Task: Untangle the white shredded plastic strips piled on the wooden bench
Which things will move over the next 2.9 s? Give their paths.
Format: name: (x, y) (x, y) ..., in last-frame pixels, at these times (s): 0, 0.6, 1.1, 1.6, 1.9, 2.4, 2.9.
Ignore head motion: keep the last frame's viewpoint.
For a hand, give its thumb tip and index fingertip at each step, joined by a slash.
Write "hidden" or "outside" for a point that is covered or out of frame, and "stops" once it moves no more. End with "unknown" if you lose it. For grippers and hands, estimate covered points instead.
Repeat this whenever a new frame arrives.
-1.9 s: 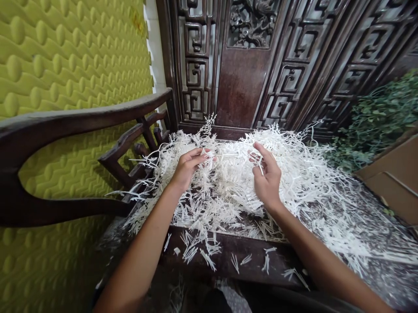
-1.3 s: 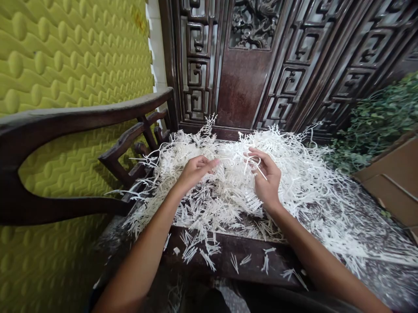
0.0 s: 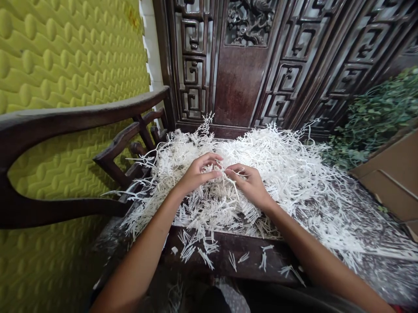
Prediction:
left hand: (223, 171)/(224, 161) (223, 167)/(222, 168) (227, 169)/(226, 176) (225, 167)/(222, 180) (223, 165)/(221, 177) (222, 165)/(222, 161) (229, 168)/(226, 176)
right hand: (229, 171)/(225, 174) (232, 169)/(230, 169) (231, 170)/(229, 178) (230, 173)/(232, 184) (231, 174)/(237, 185) (232, 167)/(232, 177) (231, 168)/(230, 178)

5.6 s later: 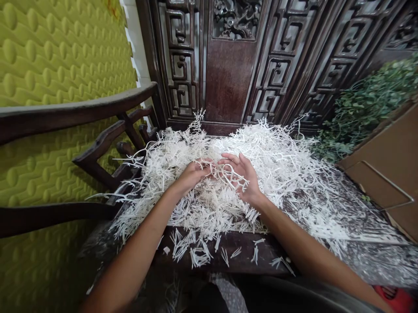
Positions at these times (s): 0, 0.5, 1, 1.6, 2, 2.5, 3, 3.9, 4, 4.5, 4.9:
white branched plastic sprig: (223, 173) (212, 165) (205, 159) (212, 161) (220, 164) (226, 164) (223, 165) (223, 170) (223, 170) (221, 173) (221, 174)
left hand: (215, 169)/(214, 164) (192, 155)/(188, 153) (184, 155)/(180, 153) (190, 149)/(190, 151) (213, 167)/(215, 163) (218, 173)/(218, 164) (220, 173)/(216, 171) (218, 164)/(219, 173) (218, 164)/(220, 174) (215, 165)/(215, 174) (218, 173)/(214, 180)
right hand: (241, 154)/(224, 156) (236, 159)/(217, 161) (218, 182)/(218, 157) (221, 167)/(222, 161) (225, 165)/(225, 159) (229, 162)/(233, 159) (225, 165)/(227, 159) (215, 177)/(215, 170) (214, 178)/(215, 173) (218, 177)/(216, 178) (215, 182)/(213, 180)

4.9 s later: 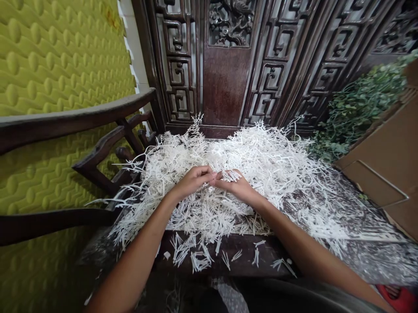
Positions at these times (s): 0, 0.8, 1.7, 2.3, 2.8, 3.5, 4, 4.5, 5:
left hand: (217, 175)/(213, 182) (215, 173)/(212, 170) (209, 168)/(205, 179) (220, 178)/(218, 179) (215, 176)/(215, 179) (216, 173)/(216, 170) (217, 171)/(217, 171) (209, 166)/(206, 169) (219, 172)/(216, 168)
right hand: (214, 185)/(213, 182) (222, 176)/(223, 179) (228, 175)/(232, 179) (219, 183)/(217, 182) (222, 180)/(225, 182) (217, 187)/(222, 189) (216, 176)/(215, 183) (225, 165)/(219, 173) (224, 166)/(219, 177)

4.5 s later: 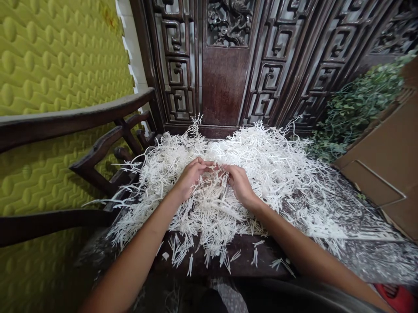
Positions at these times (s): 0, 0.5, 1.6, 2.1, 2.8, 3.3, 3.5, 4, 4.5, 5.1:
white branched plastic sprig: (215, 172) (217, 171) (217, 173) (217, 172) (215, 171) (214, 175) (220, 175) (217, 172) (218, 174) (224, 182)
left hand: (208, 166)/(205, 169) (217, 172)/(215, 168) (216, 170)/(215, 164) (214, 172)/(214, 163) (215, 175)/(214, 165) (208, 175)/(211, 171) (210, 173)/(212, 172) (219, 176)/(219, 172) (215, 170)/(217, 175) (217, 176)/(216, 182)
right hand: (224, 165)/(218, 173) (223, 166)/(218, 177) (224, 165)/(224, 171) (227, 163)/(226, 169) (217, 172)/(213, 165) (220, 174)/(215, 165) (222, 170)/(218, 163) (218, 172)/(216, 169) (218, 169)/(215, 174) (219, 174)/(219, 178)

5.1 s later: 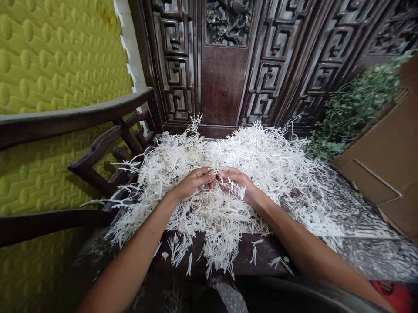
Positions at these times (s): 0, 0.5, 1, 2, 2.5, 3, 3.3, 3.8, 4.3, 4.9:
white branched plastic sprig: (223, 182) (223, 182) (223, 178) (219, 177) (220, 183) (219, 178) (219, 175) (217, 174) (216, 177) (218, 174)
left hand: (216, 176)/(216, 182) (212, 174)/(208, 179) (212, 167)/(212, 171) (219, 172)/(217, 173) (216, 174)/(214, 181) (217, 173)/(215, 168) (222, 176)/(217, 173) (215, 168)/(213, 174) (214, 170)/(213, 174) (202, 164)/(200, 162)
right hand: (218, 174)/(218, 178) (222, 174)/(223, 175) (227, 168)/(230, 175) (218, 169)/(219, 175) (218, 173)/(217, 178) unknown

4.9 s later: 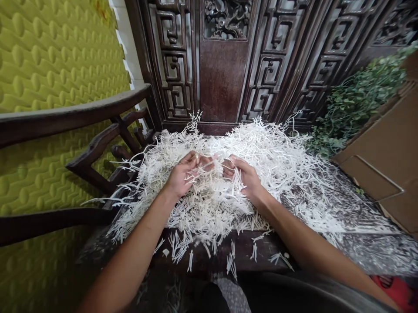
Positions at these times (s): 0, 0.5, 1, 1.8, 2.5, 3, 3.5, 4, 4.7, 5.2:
white branched plastic sprig: (218, 171) (215, 169) (217, 169) (218, 171) (211, 166) (214, 166) (214, 166) (218, 166) (226, 167) (218, 169)
left hand: (201, 162)/(200, 160) (211, 161)/(211, 165) (216, 168)/(214, 166) (214, 169)/(219, 170) (208, 161)/(208, 163) (211, 164)/(212, 166) (205, 166)/(206, 161) (219, 173)/(216, 158) (213, 168)/(217, 168) (222, 176)/(219, 165)
right hand: (228, 162)/(232, 170) (218, 167)/(218, 166) (214, 174)/(218, 168) (214, 175)/(216, 166) (215, 171)/(211, 167) (218, 167)/(216, 165) (221, 165)/(220, 166) (220, 166)/(219, 165) (231, 157)/(229, 161) (219, 165)/(221, 171)

